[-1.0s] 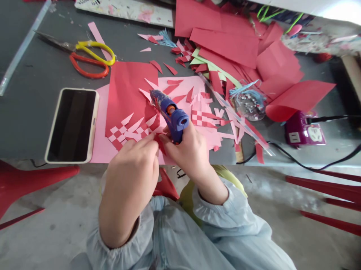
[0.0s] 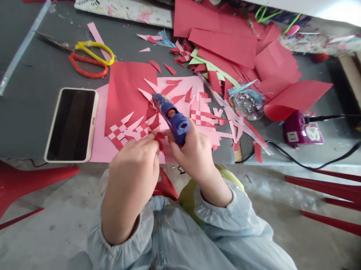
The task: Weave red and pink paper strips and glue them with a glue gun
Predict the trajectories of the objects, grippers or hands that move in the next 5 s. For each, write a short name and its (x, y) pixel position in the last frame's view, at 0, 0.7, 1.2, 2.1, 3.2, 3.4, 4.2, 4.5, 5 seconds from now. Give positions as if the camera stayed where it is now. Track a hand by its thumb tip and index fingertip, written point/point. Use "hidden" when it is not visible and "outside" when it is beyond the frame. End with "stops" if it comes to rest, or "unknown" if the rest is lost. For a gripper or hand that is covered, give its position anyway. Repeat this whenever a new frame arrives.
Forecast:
blue hot glue gun: (172, 116) (199, 107) (218, 99) (255, 79) (255, 84) (258, 83) (252, 84) (251, 82) (216, 97)
red and pink woven paper fish: (117, 133) (117, 132) (118, 135) (132, 124) (127, 144) stops
red and pink woven paper fish: (142, 130) (141, 133) (140, 134) (151, 124) (152, 140) (152, 138) (158, 146) (163, 150) (158, 156)
left hand: (146, 150)/(156, 154) (118, 137)/(114, 120) (115, 139)/(114, 122) (129, 120)/(135, 122) (166, 160)/(163, 148) (165, 162)/(164, 152) (162, 167)/(165, 169) (158, 170)/(164, 172) (157, 171)/(160, 174)
right hand: (170, 137)/(171, 125) (179, 131)/(182, 126) (188, 128)/(193, 119) (217, 108)/(225, 103) (214, 111)/(223, 110) (215, 110)/(224, 109) (212, 112)/(216, 102) (213, 111)/(214, 99) (190, 126)/(193, 117)

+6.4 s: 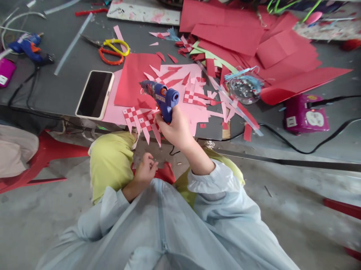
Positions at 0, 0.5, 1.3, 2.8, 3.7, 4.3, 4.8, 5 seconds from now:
blue hot glue gun: (162, 97) (162, 97) (160, 98) (173, 89) (169, 89) (155, 91) (155, 92) (160, 87)
left hand: (156, 163)/(153, 160) (163, 156)/(161, 151) (129, 138)/(128, 147) (162, 161)/(162, 163) (142, 136)/(144, 123) (144, 137)/(145, 121) (137, 136)/(140, 128) (136, 140)/(139, 138)
right hand: (155, 116)/(157, 107) (155, 117)/(158, 108) (155, 118)/(158, 110) (161, 111)/(165, 105) (157, 110)/(159, 105) (144, 112)/(151, 116) (144, 113)/(151, 115) (148, 109)/(154, 106)

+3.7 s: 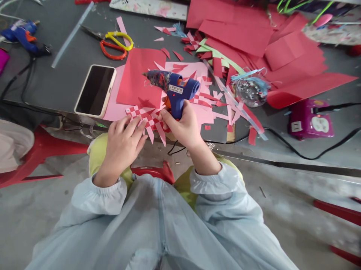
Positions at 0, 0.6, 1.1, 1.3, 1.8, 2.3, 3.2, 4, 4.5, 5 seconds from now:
blue hot glue gun: (174, 88) (159, 89) (159, 89) (165, 85) (218, 76) (284, 88) (302, 97) (259, 128) (260, 116) (255, 111)
red and pink woven paper fish: (151, 119) (148, 120) (147, 120) (148, 118) (152, 111) stops
left hand: (144, 136)/(146, 122) (145, 136)/(147, 121) (140, 136)/(143, 128) (138, 140)/(142, 138) (152, 167)/(164, 163) (162, 166)/(175, 158) (157, 147)/(168, 138) (155, 132)/(153, 115) (152, 130)/(151, 112) (147, 117)/(154, 109)
right hand: (161, 110)/(163, 104) (148, 111)/(155, 115) (147, 112)/(154, 114) (152, 108)/(158, 106) (187, 102)/(187, 93) (228, 109)/(232, 101) (251, 113)/(259, 111) (250, 140)/(269, 125) (247, 127)/(274, 114) (240, 115)/(265, 110)

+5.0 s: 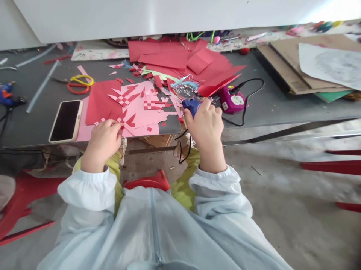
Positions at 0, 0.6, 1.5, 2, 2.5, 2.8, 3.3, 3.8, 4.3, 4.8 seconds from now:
red and pink woven paper fish: (123, 100) (123, 100) (123, 100) (123, 100) (123, 100) (123, 100) (122, 101) (122, 98) (120, 102) (107, 138)
red and pink woven paper piece: (148, 104) (150, 106) (145, 93) (125, 124) (127, 125) (161, 98) hidden hidden hidden hidden
left hand: (117, 133)/(124, 125) (114, 135)/(125, 128) (108, 133)/(120, 122) (121, 130)/(122, 128) (116, 127)/(119, 125) (106, 125)/(112, 122) (127, 160)/(138, 142) (125, 152)/(134, 146) (91, 125)/(91, 113) (115, 135)/(113, 128)
right hand: (186, 112)/(202, 104) (153, 112)/(153, 104) (151, 87)/(157, 104) (123, 123)/(137, 130) (132, 128)/(143, 131) (163, 103)/(165, 107) (130, 102)/(132, 97) (128, 95)/(133, 98) (128, 92)/(130, 96) (110, 130)/(126, 135)

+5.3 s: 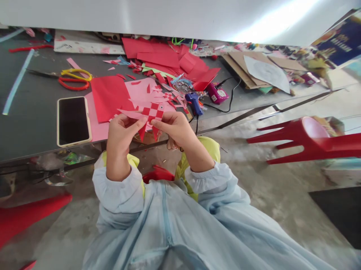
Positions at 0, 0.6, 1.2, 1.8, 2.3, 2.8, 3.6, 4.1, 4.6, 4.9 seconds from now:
red and pink woven paper fish: (152, 114) (148, 106) (146, 103) (148, 104) (166, 130) (167, 146) (167, 152) (164, 149) stops
left hand: (149, 118)/(142, 115) (145, 113)/(138, 114) (142, 109)/(133, 117) (144, 111)/(136, 119) (158, 133)/(155, 134) (157, 148)/(160, 149) (156, 150)/(157, 153) (156, 147)/(155, 151) stops
right hand: (146, 123)/(155, 129) (142, 127)/(147, 130) (142, 136)/(145, 136) (150, 147)/(154, 150) (171, 125)/(172, 117) (165, 131)/(168, 132) (156, 139)/(156, 138) (172, 110)/(173, 113) (169, 144)/(165, 142) (164, 145)/(172, 147)

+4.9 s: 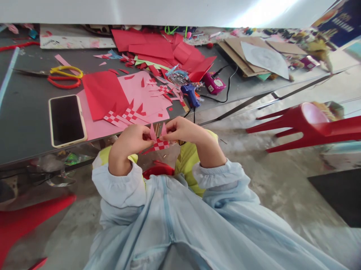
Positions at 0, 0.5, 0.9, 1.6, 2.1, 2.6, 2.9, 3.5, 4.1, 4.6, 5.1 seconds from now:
red and pink woven paper fish: (160, 143) (158, 138) (161, 138) (152, 111) (151, 111) (136, 96) (137, 96) (156, 115) (157, 121) (156, 122) (161, 129)
left hand: (152, 143)/(153, 145) (154, 142)/(155, 144) (154, 142)/(154, 144) (148, 117)/(143, 118) (147, 114)/(141, 114) (134, 105)/(125, 108) (135, 104)/(127, 108) (155, 120)/(149, 117) (155, 117)/(150, 128) (147, 110)/(148, 125) (162, 129)/(154, 131)
right hand: (161, 140)/(169, 142) (155, 136)/(159, 136) (152, 127)/(157, 126) (170, 124)/(175, 127) (152, 130)/(156, 134) (159, 147)/(165, 149) (158, 142)/(166, 147) (164, 123)/(168, 119) (169, 126)/(162, 130) (168, 124)/(165, 125) (165, 125)/(161, 127)

